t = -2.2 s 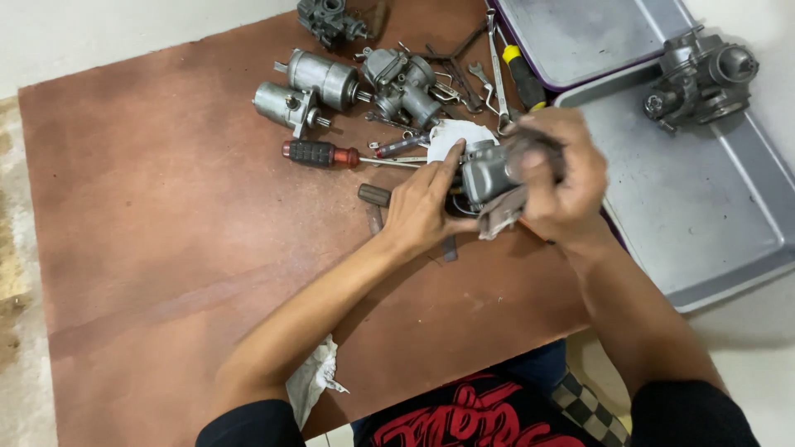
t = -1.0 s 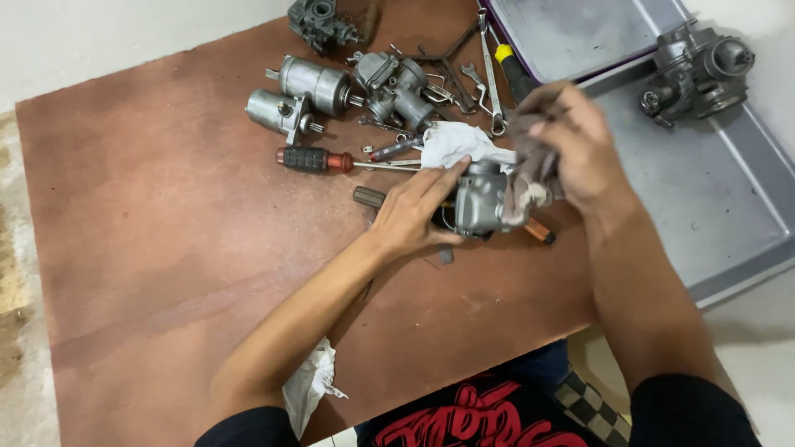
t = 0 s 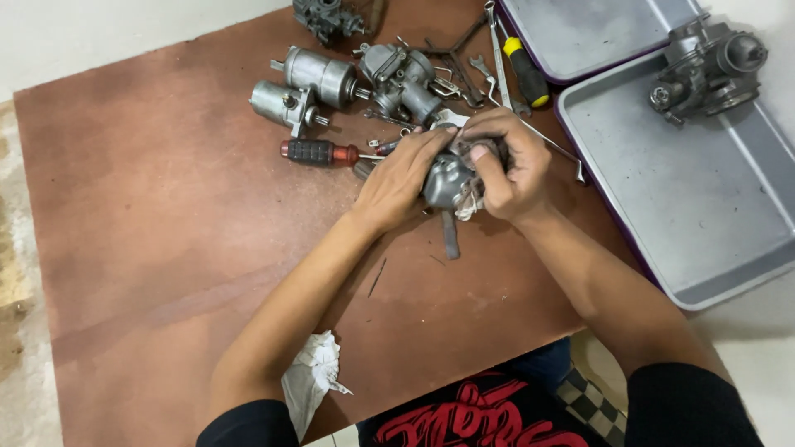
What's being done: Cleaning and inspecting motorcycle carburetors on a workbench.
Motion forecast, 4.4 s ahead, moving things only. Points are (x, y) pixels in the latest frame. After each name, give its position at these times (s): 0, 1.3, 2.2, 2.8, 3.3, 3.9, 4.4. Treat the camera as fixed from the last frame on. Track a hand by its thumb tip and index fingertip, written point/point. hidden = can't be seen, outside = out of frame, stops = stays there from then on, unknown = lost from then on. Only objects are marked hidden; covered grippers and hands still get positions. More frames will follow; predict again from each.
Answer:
silver carburetor with black hoses: (447, 181) (440, 190) (434, 202) (448, 190) (444, 179) (438, 189) (445, 182)
dirty grey-brown rag: (475, 180) (463, 236) (472, 240) (476, 231) (506, 234) (472, 231) (502, 221)
left hand: (439, 193)/(447, 133) (446, 201)/(443, 152) (446, 196)/(439, 159) (450, 198)/(443, 157) (440, 200)/(431, 148) stops
right hand: (472, 143)/(466, 136) (446, 200)/(447, 194) (439, 201)/(440, 201) (478, 200)/(471, 195) (503, 200)/(503, 195) (460, 183)/(454, 185) (499, 188)/(495, 180)

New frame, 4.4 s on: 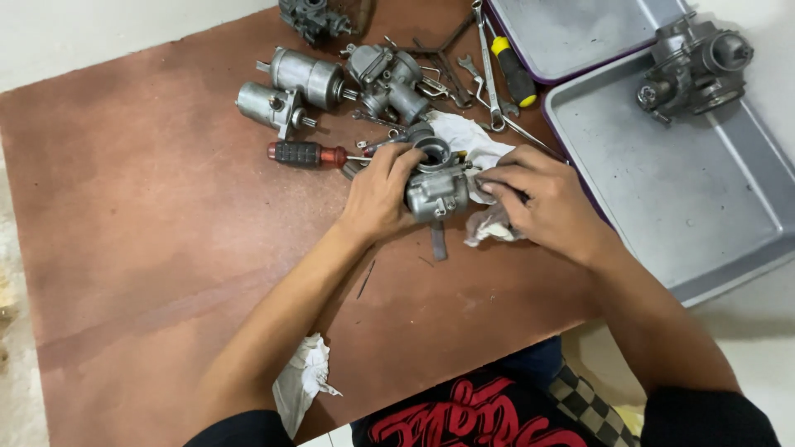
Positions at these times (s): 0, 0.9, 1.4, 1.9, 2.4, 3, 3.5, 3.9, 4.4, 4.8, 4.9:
silver carburetor with black hoses: (435, 183) (444, 188) (446, 188) (438, 181) (445, 179) (436, 169) (438, 171) (405, 149) (396, 120) (404, 113) (401, 109)
dirty grey-brown rag: (492, 221) (478, 220) (474, 221) (492, 213) (514, 204) (496, 199) (485, 185) (453, 177) (440, 141) (453, 147) (445, 150)
left hand: (432, 203)/(422, 153) (444, 223)/(438, 156) (444, 226)/(434, 169) (445, 221)/(434, 167) (446, 218)/(433, 165) (439, 211)/(414, 148) (442, 211)/(411, 151) (434, 184)/(385, 130) (399, 142)/(375, 131) (405, 127)/(381, 125) (400, 125)/(381, 126)
right hand: (488, 188)/(484, 180) (475, 181)/(473, 179) (477, 177)/(474, 179) (450, 200)/(444, 198) (452, 218)/(447, 208) (496, 176)/(498, 168) (483, 147)/(479, 143) (452, 141)/(451, 130) (436, 104)/(434, 83) (456, 110)/(454, 102) (444, 119)/(441, 111)

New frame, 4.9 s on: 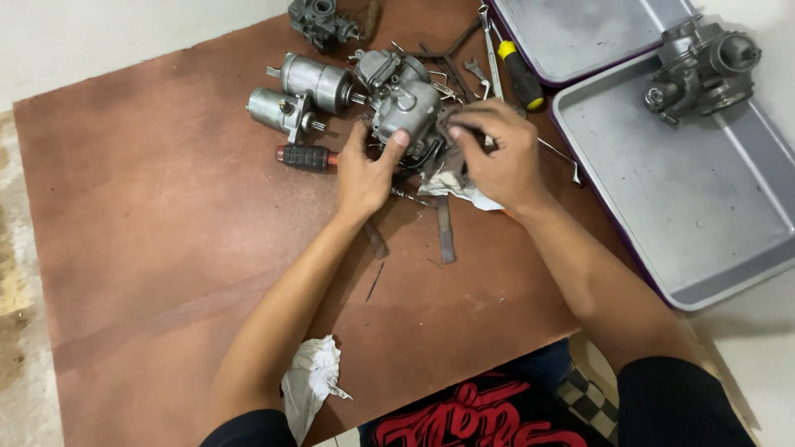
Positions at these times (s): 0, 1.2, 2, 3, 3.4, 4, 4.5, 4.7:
dirty grey-brown rag: (451, 156) (444, 163) (440, 169) (468, 177) (451, 181) (460, 165) (457, 168) (455, 161)
left hand: (407, 132)/(388, 133) (406, 121)/(393, 139) (403, 120)/(394, 141) (409, 125)/(400, 147) stops
right hand: (450, 126)/(447, 119) (439, 140)/(444, 124) (436, 130)/(446, 133) (463, 131)/(460, 110) (437, 155)/(439, 151) (443, 132)/(451, 115) (444, 126)/(450, 120) (438, 110)/(439, 119)

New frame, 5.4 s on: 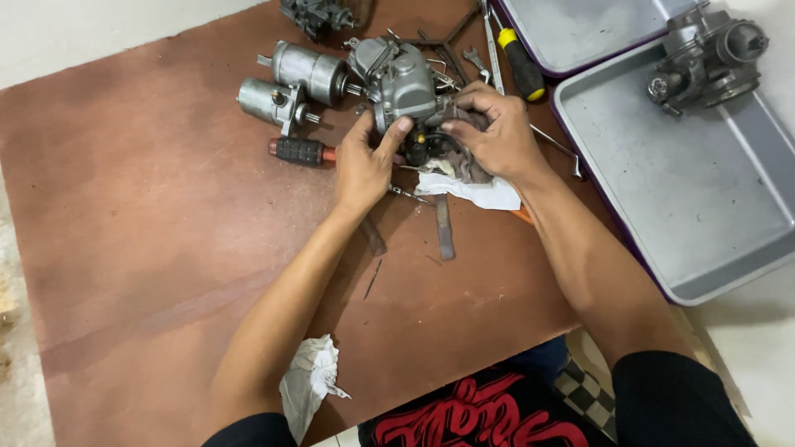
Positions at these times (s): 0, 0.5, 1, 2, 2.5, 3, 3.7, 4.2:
silver carburetor with black hoses: (409, 98) (408, 98) (405, 99) (411, 99) (409, 101) (425, 117) (426, 130) (426, 141)
dirty grey-brown rag: (465, 151) (462, 152) (456, 146) (462, 143) (472, 147) (496, 161) (499, 165) (491, 152)
left hand: (408, 124)/(398, 129) (408, 125)/(398, 129) (410, 120)/(399, 138) (409, 125)/(399, 134) (401, 126)/(398, 127) (406, 146)/(403, 140) (416, 174)/(401, 123) (428, 181)/(403, 109)
right hand: (441, 128)/(445, 116) (435, 126)/(441, 114) (429, 128)/(449, 119) (454, 98)/(455, 92) (468, 111)/(463, 87) (469, 131)/(465, 111) (468, 141)/(468, 122) (493, 91)/(487, 115)

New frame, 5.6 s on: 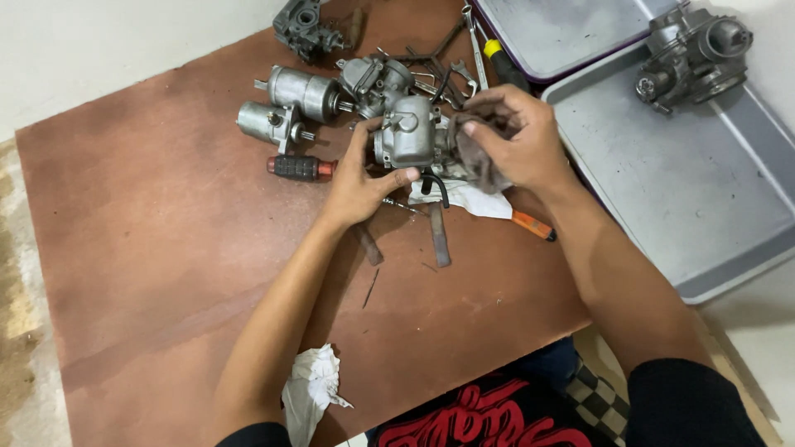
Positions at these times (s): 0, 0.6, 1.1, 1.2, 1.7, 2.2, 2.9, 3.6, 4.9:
dirty grey-brown rag: (478, 154) (457, 170) (462, 163) (466, 168) (457, 155) (466, 165) (463, 150) (471, 171) (459, 176)
right hand: (465, 128)/(465, 105) (450, 148)/(439, 132) (441, 135)/(443, 133) (441, 130)/(443, 126) (439, 126)/(436, 122) (444, 117)/(441, 115) (445, 140)/(459, 118) (448, 141)/(454, 130) (443, 132)/(444, 148)

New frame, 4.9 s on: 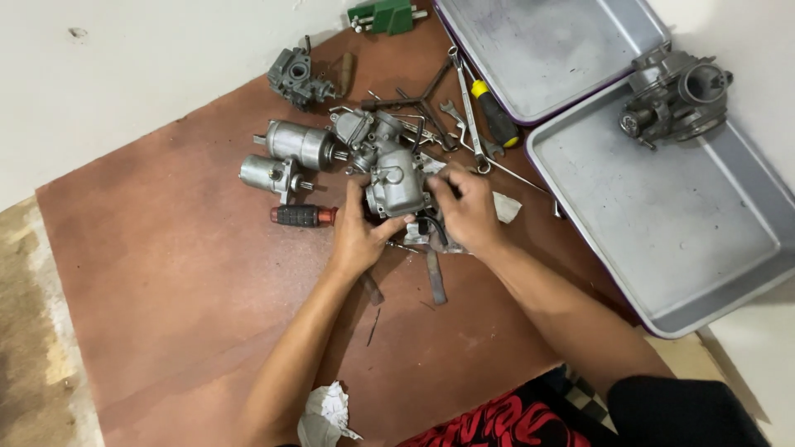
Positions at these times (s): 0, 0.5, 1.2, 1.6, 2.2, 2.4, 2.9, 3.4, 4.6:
silver carburetor with black hoses: (397, 186) (399, 188) (403, 199) (404, 200) (402, 200) (403, 198) (408, 207) stops
dirty grey-brown rag: (448, 222) (446, 220) (460, 211) (462, 204) (450, 207) (464, 220) (460, 218) (450, 212) (465, 207)
left hand: (413, 214)/(375, 175) (413, 219)/(374, 178) (413, 228)/(377, 190) stops
right hand: (431, 181)/(433, 196) (431, 183)/(433, 193) (453, 162)/(455, 191) (440, 173)/(449, 162) (433, 187)/(434, 186) (436, 180)/(438, 177) (437, 179)/(432, 180) (426, 186)/(425, 184) (441, 176)/(442, 169)

